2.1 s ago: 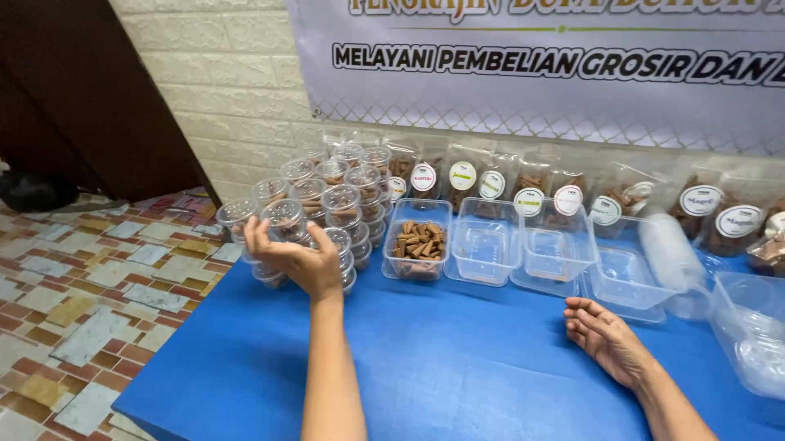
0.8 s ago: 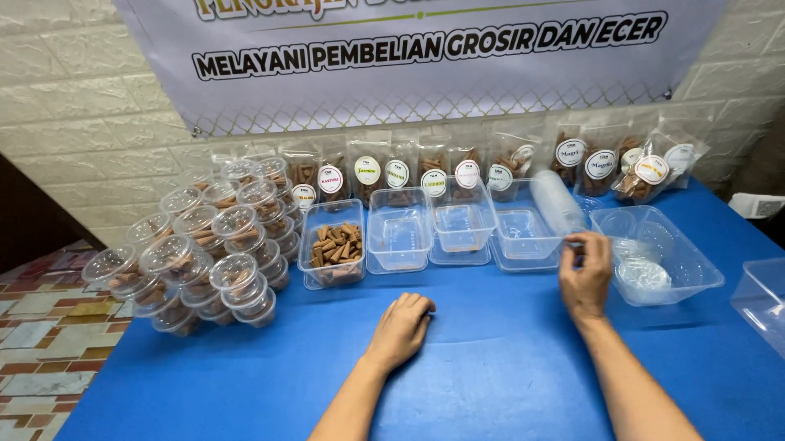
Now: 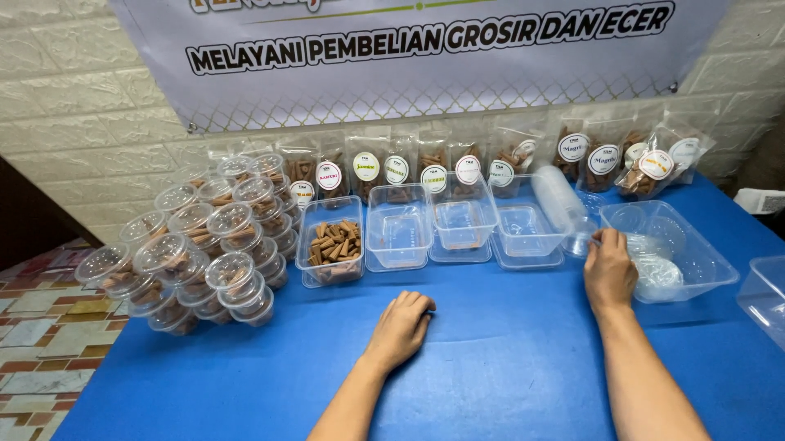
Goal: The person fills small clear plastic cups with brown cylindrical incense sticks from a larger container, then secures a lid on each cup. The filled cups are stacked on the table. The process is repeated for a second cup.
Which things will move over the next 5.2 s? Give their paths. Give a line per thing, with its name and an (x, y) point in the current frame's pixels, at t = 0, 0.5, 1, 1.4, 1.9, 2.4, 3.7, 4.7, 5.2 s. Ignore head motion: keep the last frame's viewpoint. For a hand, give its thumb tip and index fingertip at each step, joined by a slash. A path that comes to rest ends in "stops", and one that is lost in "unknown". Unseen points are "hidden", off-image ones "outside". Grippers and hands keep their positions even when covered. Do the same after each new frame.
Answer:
small clear plastic cup: (580, 244) (580, 249) (590, 255) (463, 303) (395, 287) (363, 292) (344, 283) stops
left hand: (424, 318)/(432, 311) (426, 319)/(432, 312) (425, 318)/(432, 309) (450, 344)/(444, 286) (413, 299)/(389, 269) (383, 296)/(356, 279) (363, 288)/(332, 270) stops
right hand: (590, 243)/(597, 238) (595, 244)/(596, 233) (608, 241)/(610, 250) (478, 289)/(490, 298) (456, 300)/(456, 313) (450, 308)/(454, 314) (340, 236)/(344, 236) (345, 242)/(345, 242) (360, 247)/(346, 253)

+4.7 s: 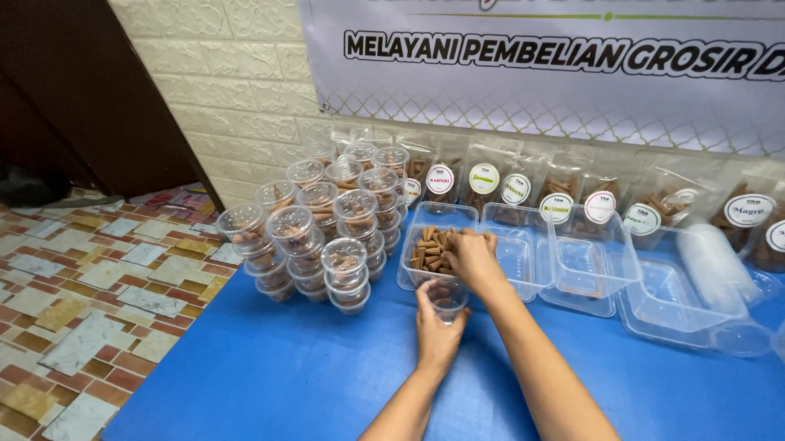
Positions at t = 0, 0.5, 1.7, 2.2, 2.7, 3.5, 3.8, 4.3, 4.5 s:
bunch of brown incense sticks: (451, 251) (452, 250) (441, 298) stops
right hand: (449, 254)/(449, 254) (463, 263)/(446, 265) (449, 303)/(438, 310) (439, 290)/(429, 296) (432, 259)/(435, 274) (427, 264)/(437, 279) (428, 265)/(440, 283) (432, 274)/(447, 290) (438, 272)/(446, 281)

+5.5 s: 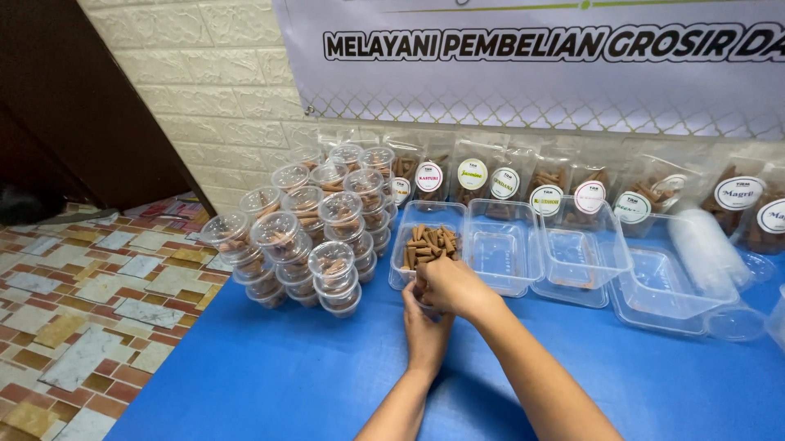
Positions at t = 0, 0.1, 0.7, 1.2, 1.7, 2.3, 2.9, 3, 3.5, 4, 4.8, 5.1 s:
right hand: (432, 293)/(427, 291) (437, 295)/(426, 293) (417, 259)/(436, 284) (417, 259)/(424, 263) (427, 256)/(434, 265) (433, 274)/(425, 269) (443, 288)/(436, 288) (442, 287)/(434, 288) (435, 295)/(439, 297) (438, 292)/(441, 299) (433, 295)/(440, 293) (430, 293)/(439, 292)

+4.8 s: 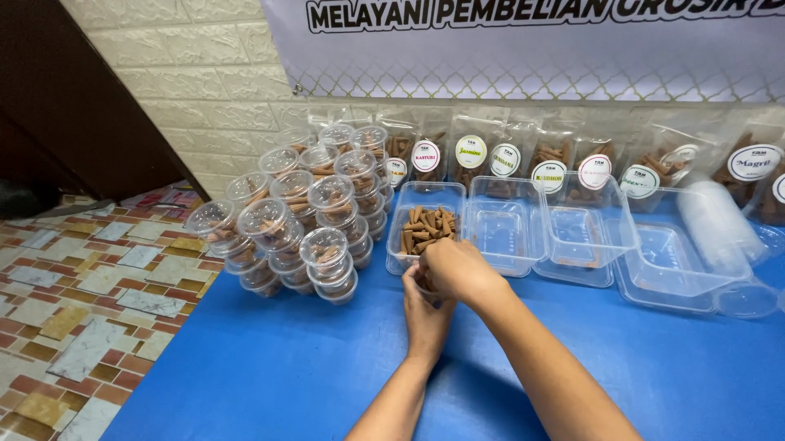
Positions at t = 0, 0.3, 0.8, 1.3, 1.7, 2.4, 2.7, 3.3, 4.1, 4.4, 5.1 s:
bunch of brown incense sticks: (427, 282) (427, 282) (432, 283) (434, 283) (434, 283) (434, 284) (435, 285) (435, 285) (438, 290) stops
left hand: (460, 293)/(424, 266) (460, 292)/(425, 267) (458, 291)/(423, 264) (460, 292)/(424, 265) (462, 291)/(426, 264) (463, 291)/(428, 265) (463, 292)/(429, 266) (465, 294)/(434, 268) stops
right hand: (431, 280)/(438, 277) (428, 277)/(437, 276) (432, 247)/(427, 249) (435, 244)/(432, 246) (433, 248)/(428, 248) (431, 255)/(426, 247) (430, 255)/(428, 249) (428, 259)/(429, 254) stops

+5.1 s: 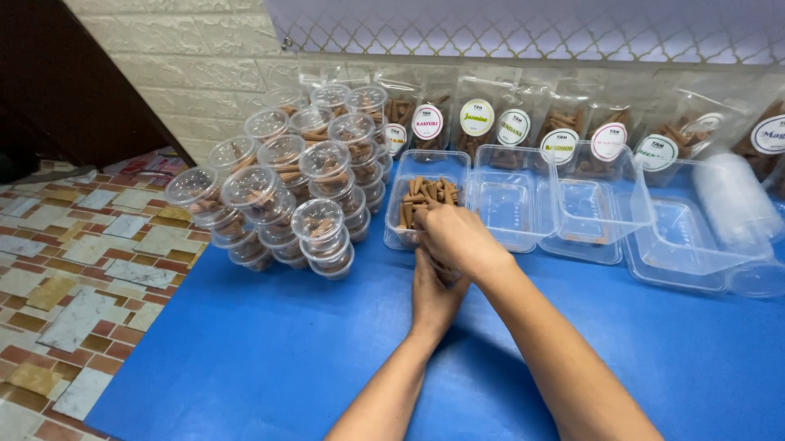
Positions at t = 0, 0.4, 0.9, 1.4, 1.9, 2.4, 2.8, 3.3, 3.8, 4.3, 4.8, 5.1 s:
left hand: (472, 269)/(440, 245) (471, 271)/(438, 244) (471, 269)/(439, 236) (470, 271)/(438, 239) (470, 268)/(433, 237) (467, 267)/(432, 241) (464, 269)/(431, 243) (464, 265)/(421, 245) stops
right hand: (431, 237)/(425, 227) (429, 238)/(424, 227) (440, 210)/(438, 209) (418, 201)/(422, 217) (401, 222)/(420, 225) (402, 226)/(423, 231) (401, 212)/(420, 230) (434, 241)/(430, 244) (434, 256)/(432, 255) (428, 251)/(427, 249) (407, 219)/(423, 226) (401, 224)/(414, 231)

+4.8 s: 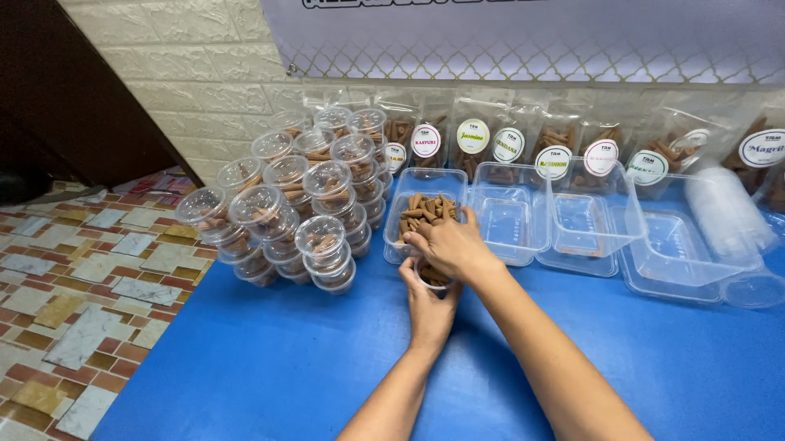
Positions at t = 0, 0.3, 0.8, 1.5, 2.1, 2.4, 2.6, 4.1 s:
small clear plastic cup: (433, 276) (433, 274) (434, 273) (435, 272) (434, 275) (435, 274) (450, 281) (686, 354)
bunch of brown incense sticks: (433, 276) (431, 275) (434, 273) (434, 272) (434, 275) (436, 273) (451, 279) (681, 353)
left hand: (466, 275)/(423, 256) (466, 276)/(421, 255) (464, 279)/(423, 258) (469, 276)/(423, 258) (461, 282)/(424, 259) (461, 281)/(426, 258) (477, 288)/(442, 260) (715, 387)/(677, 330)
right hand: (407, 234)/(423, 241) (400, 238)/(414, 245) (410, 218)/(423, 230) (440, 274)/(440, 270) (433, 220)/(435, 218) (461, 229)/(453, 226) (485, 246)/(475, 244) outside

